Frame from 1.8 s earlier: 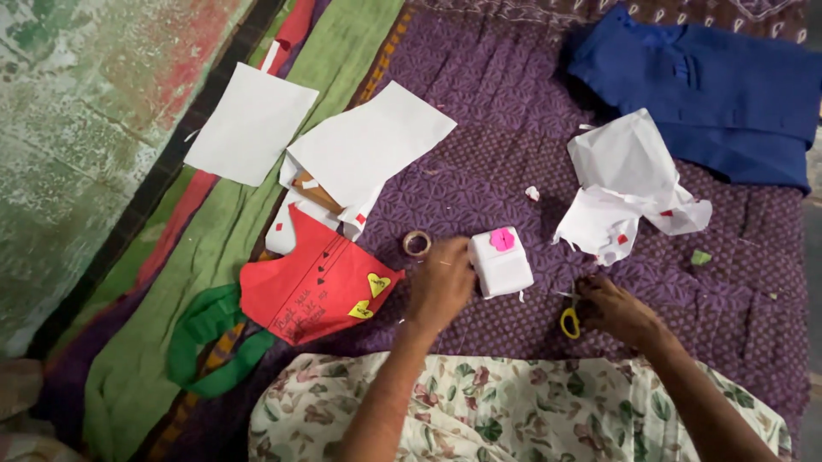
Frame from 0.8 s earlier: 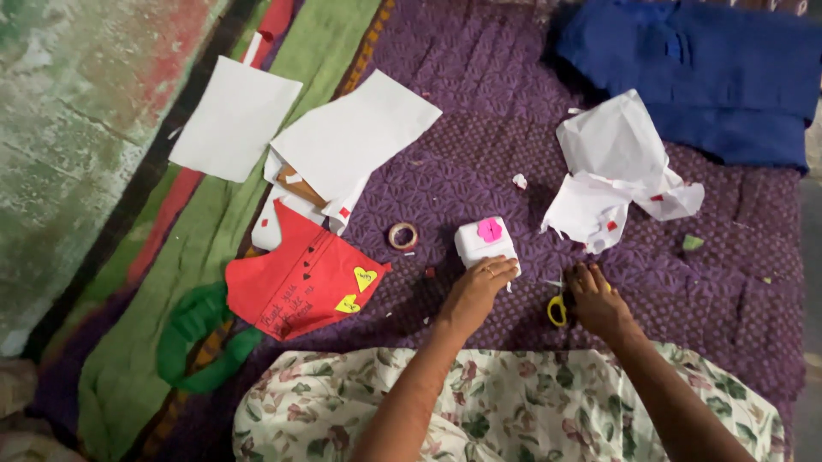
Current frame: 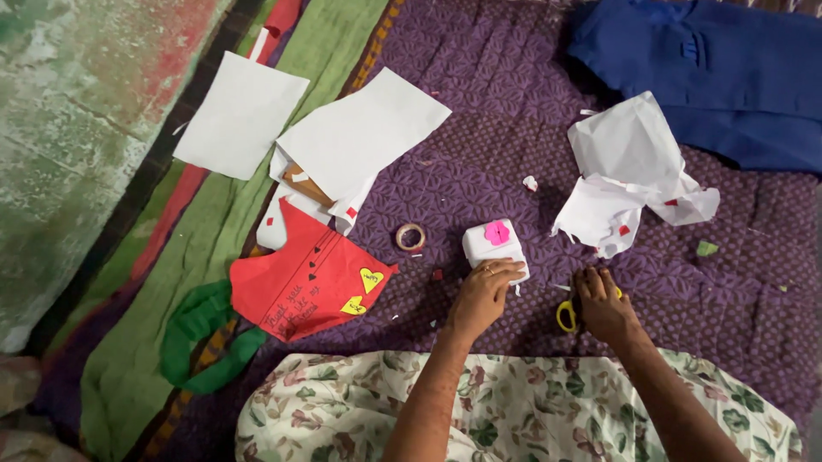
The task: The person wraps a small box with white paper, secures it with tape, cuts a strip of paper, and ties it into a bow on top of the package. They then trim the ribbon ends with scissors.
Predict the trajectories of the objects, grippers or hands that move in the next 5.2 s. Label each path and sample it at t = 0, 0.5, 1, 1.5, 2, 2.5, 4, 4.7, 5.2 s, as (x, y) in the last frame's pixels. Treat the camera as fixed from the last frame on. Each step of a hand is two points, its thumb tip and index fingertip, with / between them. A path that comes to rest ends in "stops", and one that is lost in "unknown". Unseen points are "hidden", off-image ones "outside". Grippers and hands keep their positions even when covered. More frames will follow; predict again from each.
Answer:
yellow-handled scissors: (570, 305) (571, 305) (555, 300) (555, 300) (555, 300) (561, 297) (559, 311) (468, 292) (421, 279)
white paper sheet: (363, 132) (363, 132) (363, 132) (328, 141) (386, 206) (385, 203) (369, 217) (382, 217) (380, 223)
left hand: (508, 283)/(523, 275) (510, 282)/(524, 276) (423, 188)/(412, 183) (370, 163)/(352, 163) (415, 244)/(422, 239) (444, 231)/(443, 228) (443, 230)/(442, 226) (461, 228)/(450, 220) (472, 239)/(454, 227)
right hand: (586, 305)/(579, 272) (587, 304)/(581, 271) (591, 308)/(582, 269) (578, 343)/(563, 297) (586, 328)/(580, 289) (565, 334)/(589, 297) (587, 329)/(590, 304) (529, 301)/(528, 275) (498, 278)/(497, 268)

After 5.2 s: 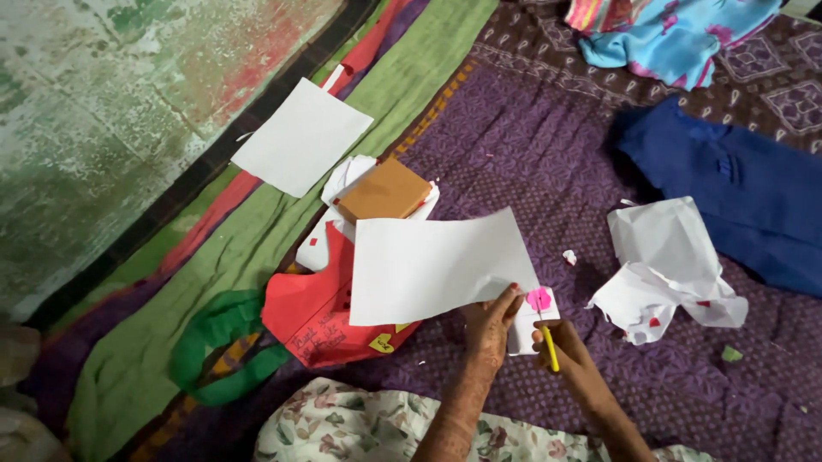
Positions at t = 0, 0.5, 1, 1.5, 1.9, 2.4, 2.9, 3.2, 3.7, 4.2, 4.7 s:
yellow-handled scissors: (547, 338) (537, 333) (532, 333) (539, 333) (537, 333) (533, 330) (532, 326) stops
white paper sheet: (441, 266) (445, 269) (444, 275) (459, 287) (458, 291) (458, 289) (457, 296) (458, 296) (458, 299) (472, 299) (478, 300)
left hand: (516, 296)/(495, 280) (522, 297)/(514, 287) (513, 286)/(515, 292) (517, 295)/(522, 302) (517, 298)/(518, 295) (517, 304)/(523, 306) (517, 307)/(521, 312) (521, 311)/(528, 319) (518, 322)/(527, 326) (525, 332)/(530, 332) (519, 332)/(532, 331)

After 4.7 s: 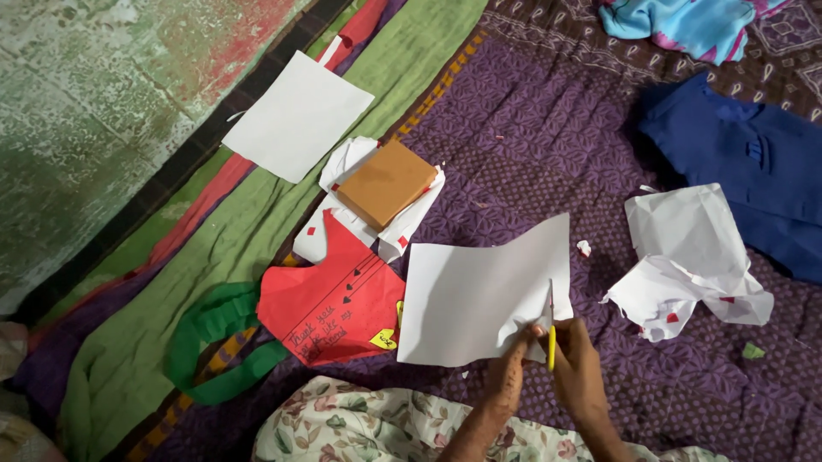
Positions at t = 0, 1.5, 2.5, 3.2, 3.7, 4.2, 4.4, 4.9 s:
yellow-handled scissors: (552, 330) (563, 304) (566, 259) (565, 276) (566, 262) (621, 305) (619, 363) (618, 380)
white paper sheet: (485, 296) (489, 313) (488, 296) (484, 296) (481, 299) (450, 234) (422, 226) (429, 242)
left hand: (529, 332)/(542, 329) (541, 355)/(546, 353) (542, 336)/(546, 336) (539, 337)/(540, 336) (540, 340)/(540, 338) (474, 217)/(480, 209) (457, 186)/(462, 177) (516, 270)/(520, 253)
right hand: (548, 331)/(552, 327) (551, 303)/(567, 309) (555, 256)/(574, 258) (547, 274)/(568, 282) (548, 259)/(566, 271) (604, 298)/(617, 305) (611, 368)/(643, 336) (589, 291)/(585, 276)

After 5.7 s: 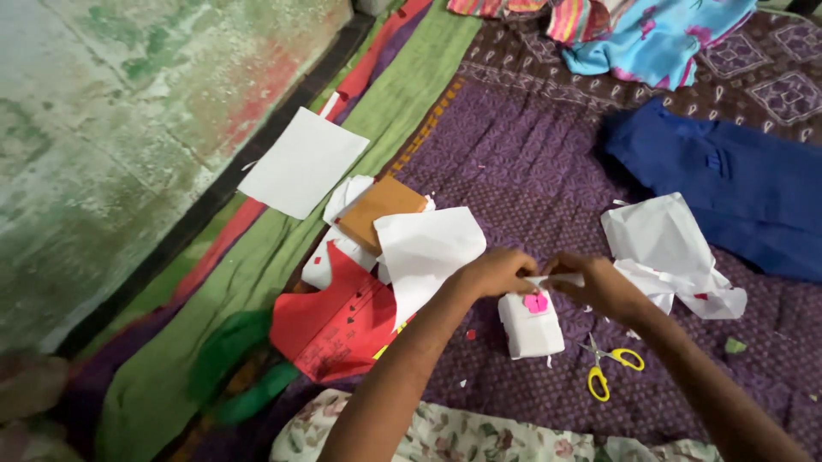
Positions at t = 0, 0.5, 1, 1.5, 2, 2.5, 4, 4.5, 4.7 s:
narrow white paper strip: (550, 278) (547, 279) (551, 287) (553, 279) (556, 269) (555, 268) (530, 281) (533, 277) (542, 287)
left hand: (535, 292)/(534, 279) (550, 294)/(546, 277) (552, 299)/(551, 279) (549, 290)/(545, 272) (550, 276)/(548, 260) (547, 275)/(548, 260) (533, 285)/(532, 273) (534, 285)/(535, 274) (529, 282)/(529, 282)
right hand: (550, 286)/(543, 270) (569, 289)/(560, 274) (566, 296)/(563, 277) (560, 286)/(558, 274) (563, 279)/(563, 260) (566, 272)/(561, 264) (543, 291)/(545, 279) (548, 286)/(553, 276) (545, 291)/(553, 281)

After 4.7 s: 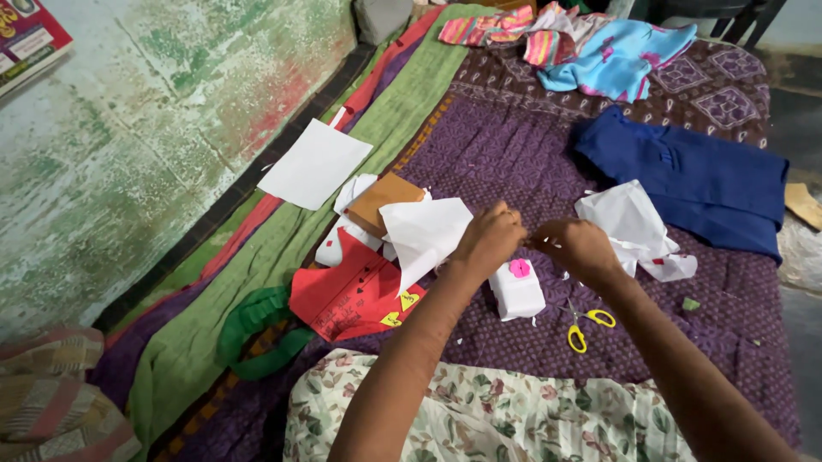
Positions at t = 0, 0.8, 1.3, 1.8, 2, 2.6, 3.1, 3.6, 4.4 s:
narrow white paper strip: (529, 240) (519, 244) (530, 242) (520, 256) (520, 259) (511, 252) (493, 242) (497, 242) (518, 245)
left hand: (517, 236)/(517, 237) (513, 243)/(510, 244) (507, 240)/(504, 238) (478, 251)/(477, 249) (497, 254)/(497, 251) (493, 251)/(493, 248) (469, 235)/(472, 227) (474, 247)/(479, 239) (506, 245)/(500, 235)
right hand: (532, 246)/(539, 238) (529, 249)/(529, 245) (565, 245)/(564, 240) (581, 240)/(573, 233) (530, 257)/(524, 249) (529, 255)/(526, 250) (531, 251)/(528, 245) (532, 244)/(528, 238) (537, 246)/(534, 239)

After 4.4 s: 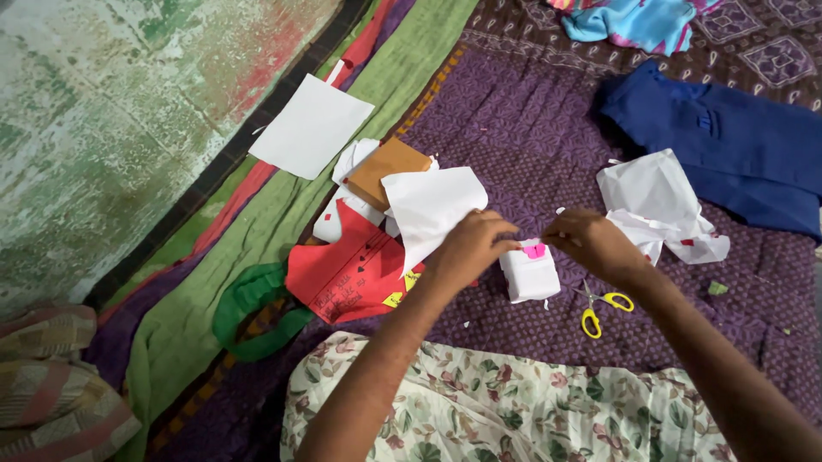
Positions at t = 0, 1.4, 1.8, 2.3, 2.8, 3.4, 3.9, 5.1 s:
narrow white paper strip: (529, 243) (525, 268) (530, 259) (520, 246) (527, 247) (535, 242) (527, 230) (528, 253)
left hand: (516, 244)/(510, 231) (485, 256)/(476, 248) (525, 258)/(521, 251) (518, 241)/(517, 243) (525, 249)/(523, 239) (527, 248)/(528, 244) (519, 235)/(525, 229) (524, 237)/(518, 232)
right hand: (550, 243)/(546, 234) (560, 266)/(558, 257) (547, 258)/(542, 248) (535, 254)/(536, 242) (539, 250)/(543, 243) (544, 241)/(550, 231) (538, 250)/(532, 232) (542, 266)/(535, 263)

